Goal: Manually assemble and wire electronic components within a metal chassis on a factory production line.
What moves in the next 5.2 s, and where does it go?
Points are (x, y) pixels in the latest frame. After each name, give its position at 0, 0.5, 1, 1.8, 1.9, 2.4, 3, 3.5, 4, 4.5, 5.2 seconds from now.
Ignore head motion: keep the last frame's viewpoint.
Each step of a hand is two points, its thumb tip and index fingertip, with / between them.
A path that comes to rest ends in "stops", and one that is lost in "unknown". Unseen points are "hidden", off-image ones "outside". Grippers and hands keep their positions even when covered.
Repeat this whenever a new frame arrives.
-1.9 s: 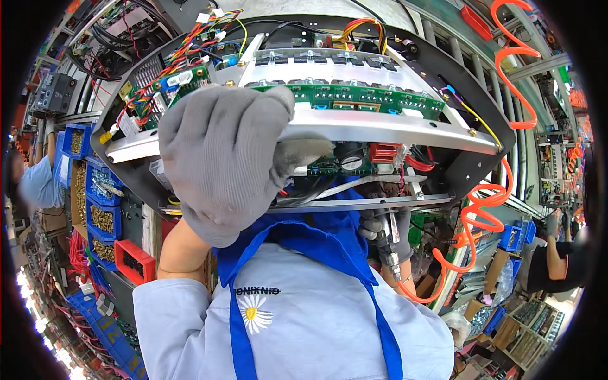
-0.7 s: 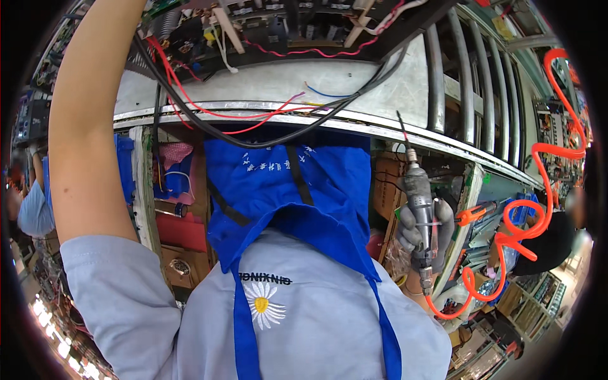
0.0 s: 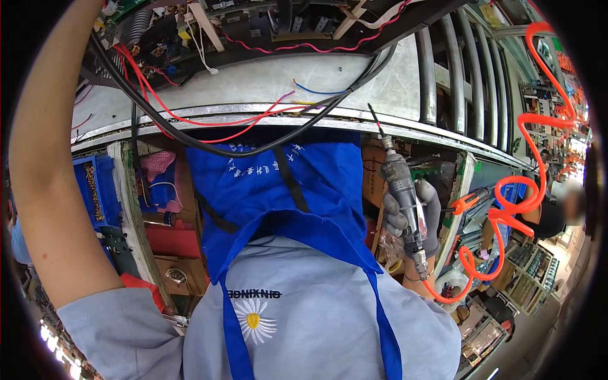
open metal chassis with circuit boards: (270, 20) (274, 20) (267, 119) (264, 9) (273, 8) (262, 16) (268, 17) (269, 9) outside outside outside
pneumatic screwdriver with orange hose: (403, 195) (393, 188) (401, 199) (391, 193) (392, 189) (336, 144) (329, 133) (327, 137) (344, 193) (372, 172) (586, 152)
thick black cable: (228, 154) (228, 154) (228, 154) (228, 154) (228, 154) (228, 154) (228, 154) (228, 154) (228, 154) (228, 154) (245, 160)
right hand: (426, 181)/(384, 170) (416, 173)/(372, 165) (413, 164)/(384, 164) (414, 184)/(376, 174) (413, 176)/(376, 168) (354, 111)/(317, 129) (336, 94)/(292, 115) (345, 101)/(293, 127) (366, 165)/(309, 188) (413, 154)/(330, 165) unknown

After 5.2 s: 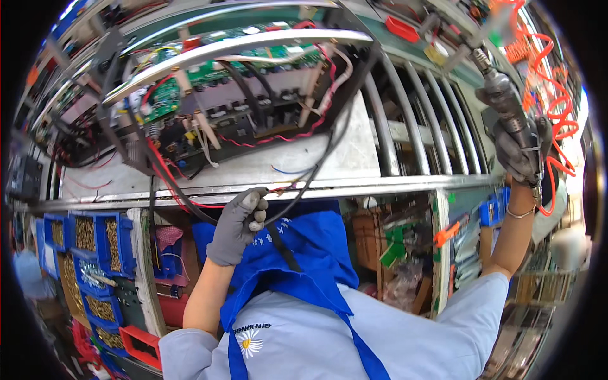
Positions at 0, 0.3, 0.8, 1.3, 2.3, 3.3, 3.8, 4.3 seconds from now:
open metal chassis with circuit boards: (237, 95) (237, 95) (237, 95) (237, 95) (236, 91) (235, 71) (227, 70) (228, 70)
pneumatic screwdriver with orange hose: (508, 109) (438, 238) (436, 202) hidden hidden hidden hidden hidden
bunch of red wires: (166, 176) (166, 176) (166, 176) (166, 176) (166, 176) (166, 176) (174, 144) (190, 128)
thick black cable: (242, 225) (244, 227) (246, 230) (251, 223) (208, 207) stops
left hand: (251, 192)/(264, 191) (270, 207)/(279, 204) (262, 211)/(276, 217) (249, 219)/(263, 218) (112, 106)/(87, 88) (132, 35)/(135, 34) (167, 134)/(171, 128) (194, 130)/(220, 124)
right hand: (538, 121)/(496, 127) (454, 217)/(431, 220) (435, 192)/(432, 195) (432, 206)/(424, 202) (341, 38)/(344, 14) (262, 24)/(284, 13) (270, 24)/(292, 13) (269, 25)/(288, 15)

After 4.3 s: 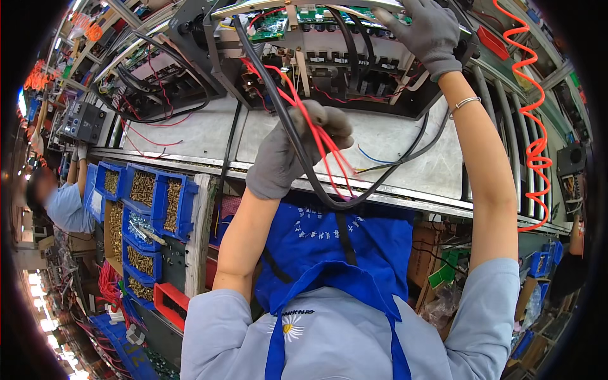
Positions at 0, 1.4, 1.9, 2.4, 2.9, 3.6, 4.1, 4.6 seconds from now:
open metal chassis with circuit boards: (328, 52) (335, 49) (352, 50) (321, 49) (318, 50) (323, 47) (332, 55) (328, 54)
bunch of red wires: (304, 114) (282, 111) (307, 83) (284, 88) (284, 93) (286, 71) (290, 83) (286, 87)
left hand: (299, 113)/(329, 113) (339, 100)/(341, 97) (359, 75)/(359, 72) (325, 83)/(324, 77) (282, 83)/(291, 89) (304, 70)/(308, 70) (316, 85)/(321, 74) (310, 93)/(319, 85)
right hand: (386, 16)/(406, 11) (383, 17)/(405, 6) (394, 19)/(419, 14) (366, 17)/(396, 8) (362, 17)/(391, 8) (362, 16)/(390, 6) (374, 14)/(403, 10) (373, 15)/(402, 11)

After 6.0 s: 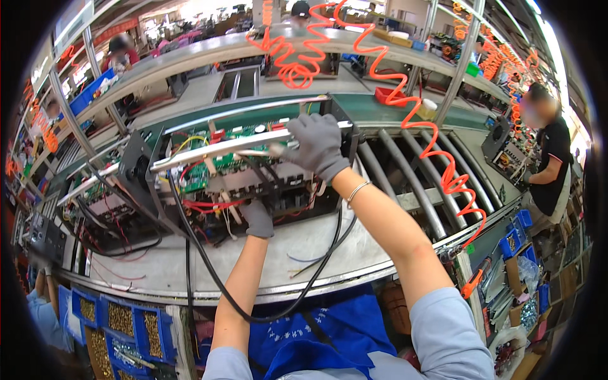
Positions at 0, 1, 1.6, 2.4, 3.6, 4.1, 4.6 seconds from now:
open metal chassis with circuit boards: (252, 176) (243, 176) (238, 182) (252, 180) (184, 201) stops
bunch of red wires: (217, 205) (225, 220) stops
thick black cable: (261, 319) (261, 319) (261, 319) (235, 268) (239, 302) stops
left hand: (256, 190)/(246, 181) (133, 182)/(142, 175) (134, 176)/(146, 168) (238, 267)/(228, 258) (269, 233)/(247, 213) outside unknown
right hand: (275, 148)/(293, 132) (273, 146)/(292, 129) (279, 132)/(291, 113) (292, 130)/(297, 112) (214, 210)/(220, 234) (190, 209)/(194, 211) unknown

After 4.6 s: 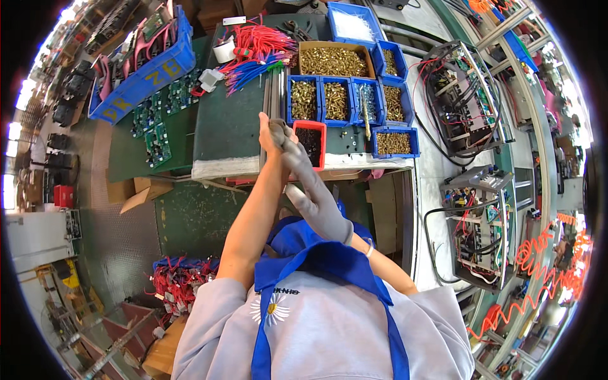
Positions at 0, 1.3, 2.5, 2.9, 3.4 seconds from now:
left hand: (260, 114)/(280, 128) (292, 288)/(294, 288) (301, 259)/(299, 249) (303, 260)/(298, 249) (300, 272)/(295, 259)
right hand: (291, 191)/(288, 154) (392, 228)/(393, 226) (322, 231)/(314, 233) (316, 242)/(310, 237) (313, 254)/(301, 249)

